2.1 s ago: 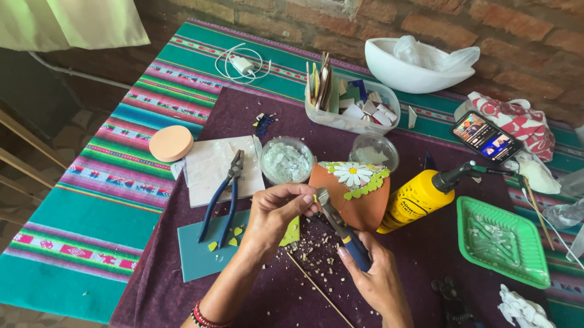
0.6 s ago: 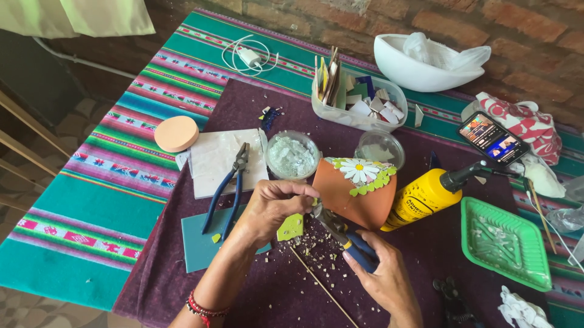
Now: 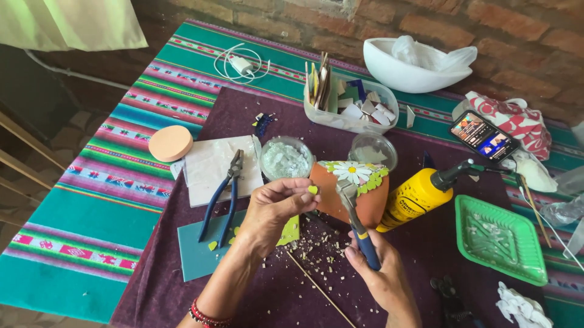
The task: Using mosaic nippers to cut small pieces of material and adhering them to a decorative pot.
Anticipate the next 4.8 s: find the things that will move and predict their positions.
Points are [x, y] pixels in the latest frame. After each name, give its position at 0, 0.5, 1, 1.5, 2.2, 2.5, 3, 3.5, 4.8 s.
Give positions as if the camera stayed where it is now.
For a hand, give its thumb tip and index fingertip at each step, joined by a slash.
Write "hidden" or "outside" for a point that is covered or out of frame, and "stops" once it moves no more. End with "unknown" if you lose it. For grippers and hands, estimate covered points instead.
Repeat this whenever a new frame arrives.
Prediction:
blue and yellow handled mosaic nippers: [359, 226] [353, 230] [344, 233] [341, 234] stops
small leaf-shaped green tile piece: [313, 190] [309, 193] [310, 195] [313, 198] [314, 201] [315, 202] [315, 203] [314, 202] [312, 199]
left hand: [310, 198]/[310, 185] [308, 196]/[311, 189] [308, 195]/[310, 190] stops
right hand: [349, 250]/[350, 247] [345, 253]/[347, 245] [339, 256]/[348, 249] [337, 257]/[347, 242] [338, 256]/[347, 243] [341, 256]/[347, 243] [346, 260]/[350, 244] [348, 261]/[351, 250] [348, 264]/[346, 245]

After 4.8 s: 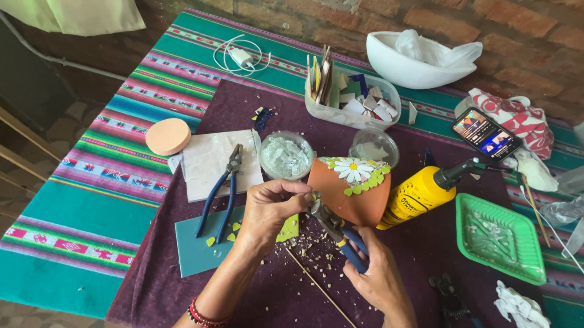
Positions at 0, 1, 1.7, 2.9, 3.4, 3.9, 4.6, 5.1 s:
right hand: [348, 262]/[347, 242] [348, 260]/[355, 253] [349, 259]/[356, 249] [349, 262]/[348, 243] [351, 261]/[349, 238] [350, 261]/[348, 238] [348, 259]/[355, 250] [348, 260]/[355, 249]

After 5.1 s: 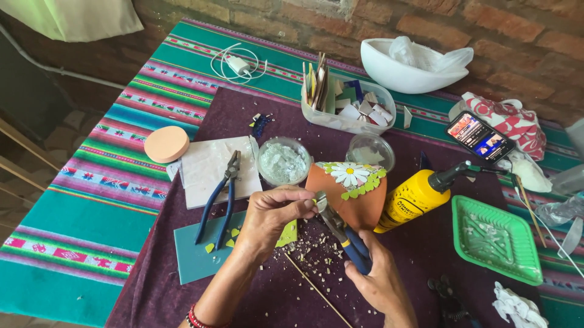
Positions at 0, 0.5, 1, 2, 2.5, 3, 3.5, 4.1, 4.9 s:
small leaf-shaped green tile piece: [314, 201] [314, 202] [314, 202] [312, 202] [311, 203] [313, 201] [312, 204] [310, 205] [305, 190]
left hand: [310, 203]/[313, 198] [310, 204]/[313, 198] [309, 202]/[312, 198] [309, 203]/[312, 197] [309, 202]/[313, 199] [308, 201]/[315, 196] [307, 204]/[313, 199] [308, 204]/[311, 199] [302, 194]/[302, 185]

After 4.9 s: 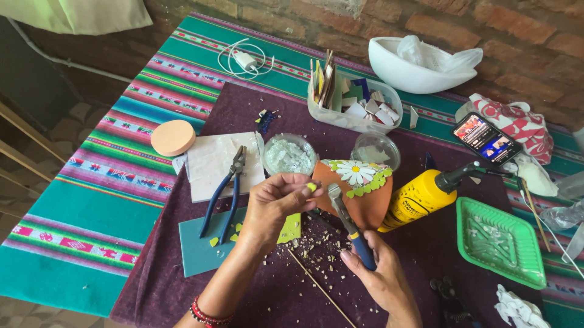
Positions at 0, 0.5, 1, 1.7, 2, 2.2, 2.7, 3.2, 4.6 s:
blue and yellow handled mosaic nippers: [350, 228] [350, 228] [353, 224] [349, 227] [320, 233] [289, 230] [255, 232] [242, 253] [209, 247]
lime green rectangular tile: [291, 227] [291, 227] [291, 227] [291, 227] [291, 227] [291, 227] [291, 227] [291, 227] [282, 218]
left hand: [309, 191]/[309, 182] [302, 184]/[309, 176] [307, 200]/[309, 196] [298, 225]/[304, 219] [255, 229]/[263, 227] [254, 229]/[254, 221] [226, 233]/[224, 226] [244, 237]/[245, 229] [259, 232]/[268, 206]
right hand: [344, 254]/[351, 251] [343, 258]/[354, 252] [357, 256]/[355, 241] [352, 257]/[352, 247] [319, 265]/[332, 240] [285, 263]/[295, 244] [250, 264]/[268, 224] [219, 295]/[232, 244] [282, 242]/[284, 196]

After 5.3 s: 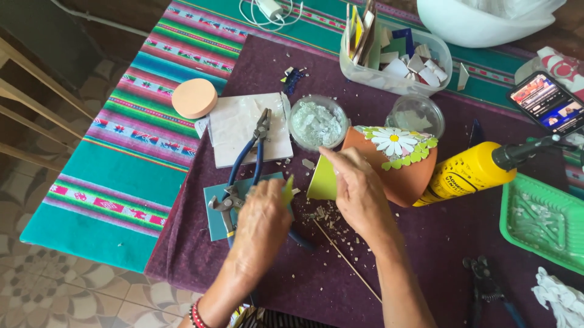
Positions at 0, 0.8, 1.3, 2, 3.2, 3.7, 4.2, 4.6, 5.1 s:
blue and yellow handled mosaic nippers: [233, 213] [233, 213] [233, 213] [230, 209] [338, 185] [325, 177] [334, 193] [340, 179] [330, 195]
lime green rectangular tile: [323, 180] [315, 171] [304, 175] [297, 180] stops
narrow lime green tile shard: [287, 191] [289, 190] [300, 188] [306, 177] [311, 180] stops
small square green tile piece: hidden hidden hidden hidden [299, 149] [327, 178] [323, 183] [313, 180] [295, 155]
left hand: [273, 208]/[285, 188] [286, 204]/[287, 182] [288, 200]/[296, 186] [298, 189]/[300, 172] [300, 159]/[281, 130] [334, 183]/[335, 180] [336, 191]/[343, 188] [311, 178]/[312, 172] [300, 164]/[297, 152]
right hand: [343, 173]/[322, 148] [331, 177]/[322, 163] [310, 193]/[302, 164] [247, 291]/[275, 218] [335, 205]/[346, 199] [317, 212]/[362, 169] [338, 246]/[313, 212] [325, 228]/[323, 220] [332, 226]/[337, 207]

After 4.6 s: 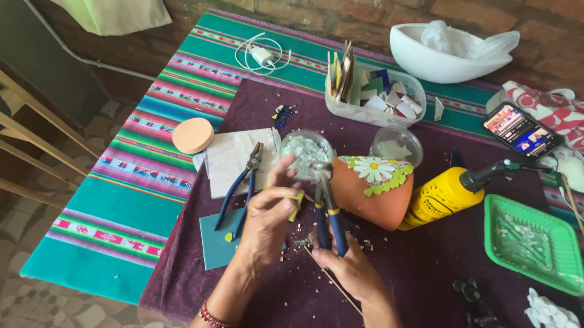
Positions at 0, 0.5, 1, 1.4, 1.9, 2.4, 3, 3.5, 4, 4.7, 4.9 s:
blue and yellow handled mosaic nippers: [326, 205] [318, 221] [318, 222] [318, 222] [325, 217] [325, 219] [319, 222] [319, 223] [330, 215] [322, 221] [321, 223]
small square green tile piece: [296, 206] [282, 184] [282, 187] [282, 186] [291, 194] [290, 192] [284, 189] [284, 188] [297, 204] [283, 189] [281, 188]
left hand: [294, 204]/[295, 198] [286, 192]/[283, 181] [286, 193]/[288, 185] [286, 192]/[289, 185] [291, 197]/[292, 196] [293, 201]/[279, 182] [287, 195]/[282, 184] [287, 195]/[283, 184] [296, 208]/[298, 200] [285, 192]/[284, 188] [284, 192]/[283, 186]
right hand: [313, 253]/[311, 245] [322, 252]/[325, 233] [326, 253]/[328, 237] [325, 251]/[333, 245] [328, 249]/[339, 250] [332, 251]/[334, 241] [329, 254]/[329, 239] [328, 254]/[335, 250] [334, 249]/[336, 243] [330, 255]/[335, 240] [330, 257]/[333, 244]

